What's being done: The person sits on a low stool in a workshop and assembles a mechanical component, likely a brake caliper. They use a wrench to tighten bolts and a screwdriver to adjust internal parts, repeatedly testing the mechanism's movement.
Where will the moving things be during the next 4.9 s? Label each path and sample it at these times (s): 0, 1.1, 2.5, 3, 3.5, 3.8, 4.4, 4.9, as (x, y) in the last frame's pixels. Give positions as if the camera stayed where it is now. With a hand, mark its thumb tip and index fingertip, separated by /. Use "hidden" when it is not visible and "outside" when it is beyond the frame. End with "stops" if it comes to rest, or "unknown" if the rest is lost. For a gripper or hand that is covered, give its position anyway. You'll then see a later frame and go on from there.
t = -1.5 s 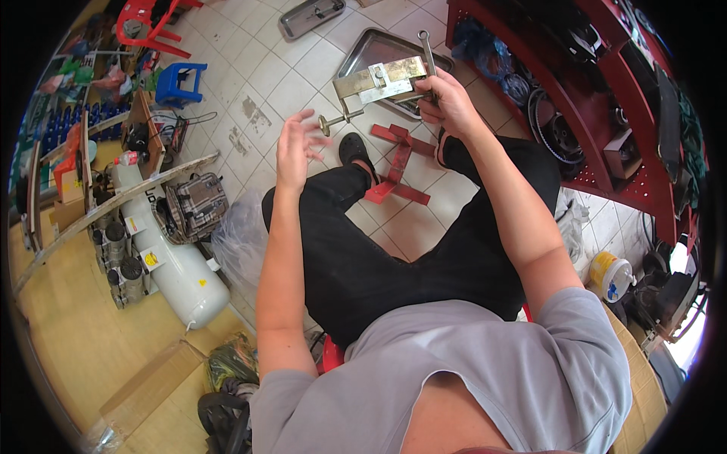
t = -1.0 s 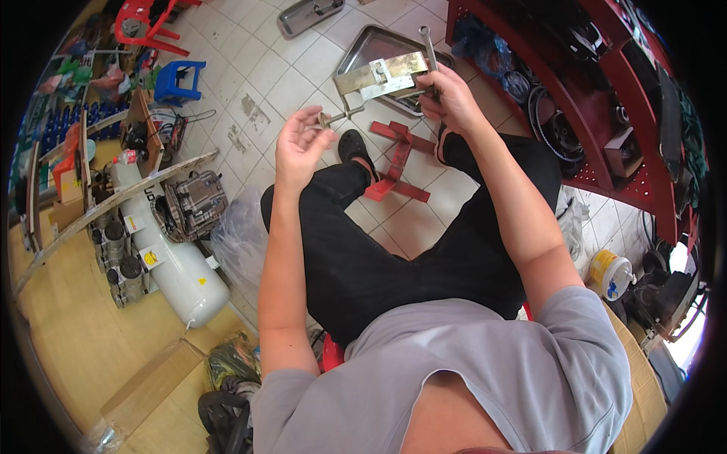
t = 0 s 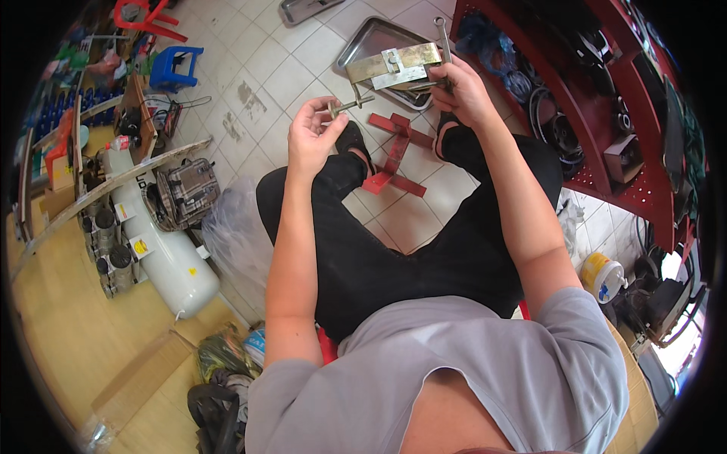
left hand: (332, 111)/(329, 97) (325, 109)/(340, 110) (326, 113)/(339, 115) (342, 121)/(339, 112) (325, 114)/(335, 114) (314, 109)/(337, 114) (317, 108)/(340, 120) (329, 110)/(343, 118)

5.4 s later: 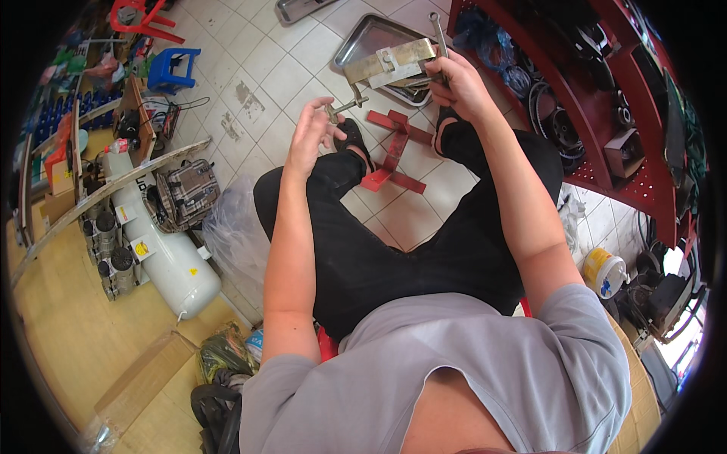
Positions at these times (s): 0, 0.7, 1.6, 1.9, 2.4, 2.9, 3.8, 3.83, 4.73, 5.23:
left hand: (322, 110)/(336, 110) (317, 108)/(336, 109) (317, 105)/(334, 112) (318, 106)/(333, 111) (316, 106)/(334, 104) (326, 112)/(327, 103) (321, 105)/(324, 94) (320, 105)/(324, 96) stops

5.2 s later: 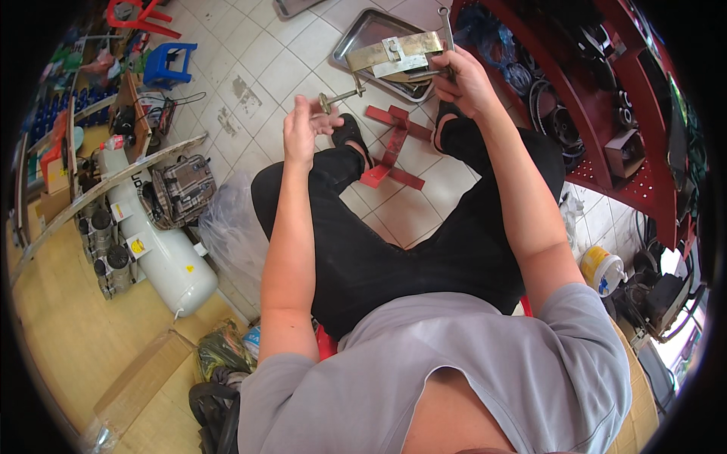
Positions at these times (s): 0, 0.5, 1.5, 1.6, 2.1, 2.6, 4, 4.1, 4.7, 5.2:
brass-coloured metal clamp bracket: (393, 53) (392, 53) (345, 82) (342, 81) (367, 82) (361, 86) (336, 94) (339, 98) (348, 102) (358, 106)
steel ring wrench: (449, 39) (448, 40) (394, 78) (406, 82) (392, 95) (387, 98) (373, 104) (375, 106) (380, 103) (388, 103)
threaded screw with round disc head: (336, 99) (334, 96) (278, 102) (272, 95) (303, 76) (297, 80) (270, 99) (275, 105) (280, 106) (289, 98)
left hand: (316, 98)/(328, 94) (314, 101)/(320, 82) (328, 81)/(340, 63) (325, 81)/(341, 63) (358, 81)/(372, 73) (342, 78)/(370, 75) (301, 79)/(343, 71) (292, 82)/(342, 75) (298, 84)/(344, 80) (313, 79)/(356, 84)
right hand: (435, 58)/(438, 57) (435, 57)/(437, 57) (396, 88)/(387, 100) (414, 82)/(403, 97) (400, 104)/(411, 107) (394, 110)/(408, 109) (378, 115)/(389, 119) (379, 118)/(394, 122) (391, 117)/(405, 113) (403, 112)/(414, 104)

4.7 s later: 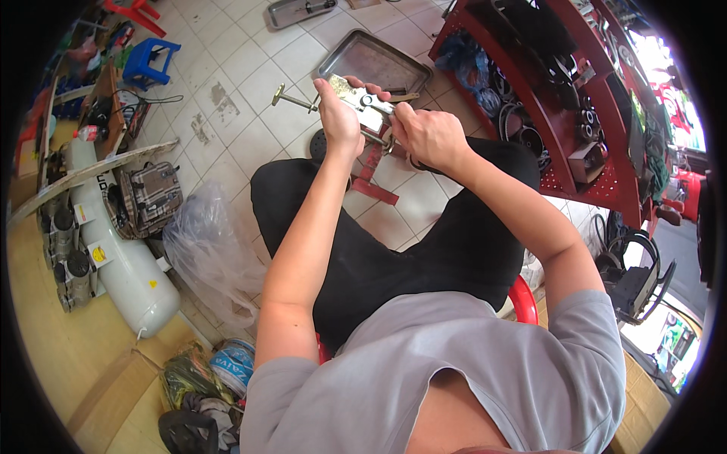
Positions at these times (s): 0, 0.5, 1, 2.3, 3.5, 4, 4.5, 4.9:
brass-coloured metal clamp bracket: (360, 104) (367, 110) (374, 119) (395, 163) (353, 111) (383, 143) (387, 157) (387, 147)
steel ring wrench: (387, 109) (394, 110) (398, 113) (406, 143) (377, 120) (407, 141) (404, 142) (401, 131)
threaded screw with round disc head: (292, 100) (301, 94) (311, 92) (374, 107) (288, 107) (341, 95) (360, 95) (348, 99)
left hand: (314, 81)/(359, 83) (327, 79)/(368, 89) (341, 81)/(376, 98) (404, 113)/(418, 141) (313, 88)/(347, 90) (369, 95)/(392, 124) (387, 107)/(402, 134) (377, 101)/(401, 127)
right hand: (397, 122)/(409, 120) (406, 119)/(417, 113) (417, 119)/(421, 105) (421, 131)/(413, 117) (382, 130)/(395, 128) (421, 148)/(425, 137) (421, 138)/(415, 131) (418, 120)/(408, 102)

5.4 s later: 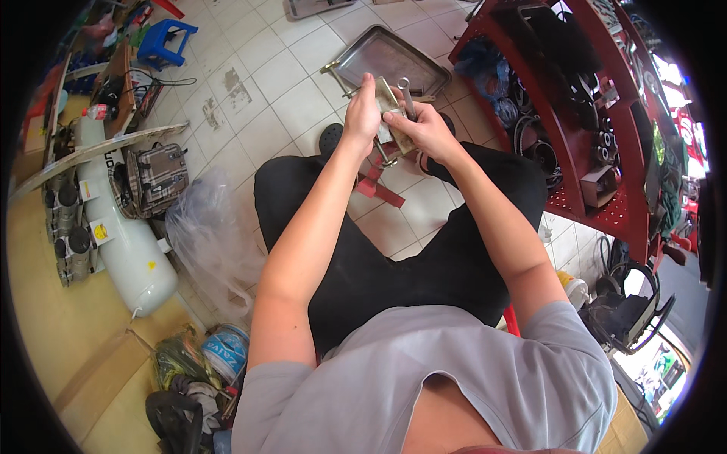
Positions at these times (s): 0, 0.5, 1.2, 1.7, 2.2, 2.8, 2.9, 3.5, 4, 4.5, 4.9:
brass-coloured metal clamp bracket: (390, 113) (415, 94) (411, 111) (415, 99) (416, 92) (418, 89) (417, 90) (412, 91) (419, 88) (414, 89) (407, 95)
steel ring wrench: (409, 103) (443, 77) (431, 89) (439, 82) (437, 86) (436, 84) (437, 86) (433, 88) (437, 84) (432, 87) (422, 92)
threaded screw with round disc head: (337, 77) (366, 52) (348, 89) (365, 71) (373, 64) (380, 54) (375, 60) (365, 66) (380, 55) (370, 70) (353, 76)
left hand: (363, 72)/(397, 90) (345, 58)/(367, 54) (320, 53)/(341, 66) (302, 52)/(336, 50) (311, 58)/(329, 55) (311, 56)/(335, 53) (312, 55)/(332, 53) (313, 55)/(335, 54) (312, 55)/(339, 51) (328, 58)/(352, 59) (320, 54)/(356, 52)
right hand: (387, 115)/(380, 109) (420, 85)/(407, 90) (411, 103)/(409, 112) (415, 98)/(414, 106) (416, 96)/(418, 102) (418, 93)/(420, 94) (418, 96)/(418, 97) (415, 98)/(416, 102) (418, 92)/(419, 94) (417, 96)/(420, 98) (411, 104)/(413, 105)

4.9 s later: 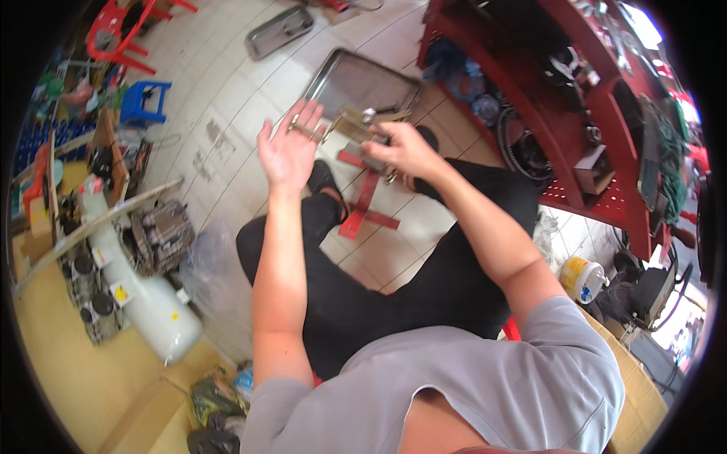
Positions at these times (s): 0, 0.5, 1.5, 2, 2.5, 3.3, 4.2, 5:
brass-coloured metal clamp bracket: (361, 136) (356, 138) (376, 150) (381, 155) (396, 169) (385, 160) (406, 130) (358, 138)
steel ring wrench: (376, 128) (367, 134) (379, 161) (386, 176) (404, 192) (397, 173) (431, 113) (360, 135)
threaded screw with round disc head: (303, 131) (301, 132) (326, 136) (340, 146) (353, 156) (340, 143) (338, 146) hidden
left hand: (266, 117)/(303, 101) (277, 120)/(298, 101) (314, 129)/(325, 125) (325, 128)/(338, 134) (340, 141)/(341, 164) (327, 136)/(329, 145) (331, 130)/(345, 129) (349, 135)/(364, 138)
right hand: (366, 146)/(371, 144) (365, 153)/(367, 144) (394, 168)/(395, 155) (404, 176)/(406, 160) (419, 183)/(418, 168) (403, 182)/(410, 170) (401, 130)/(398, 130) (369, 149)/(382, 132)

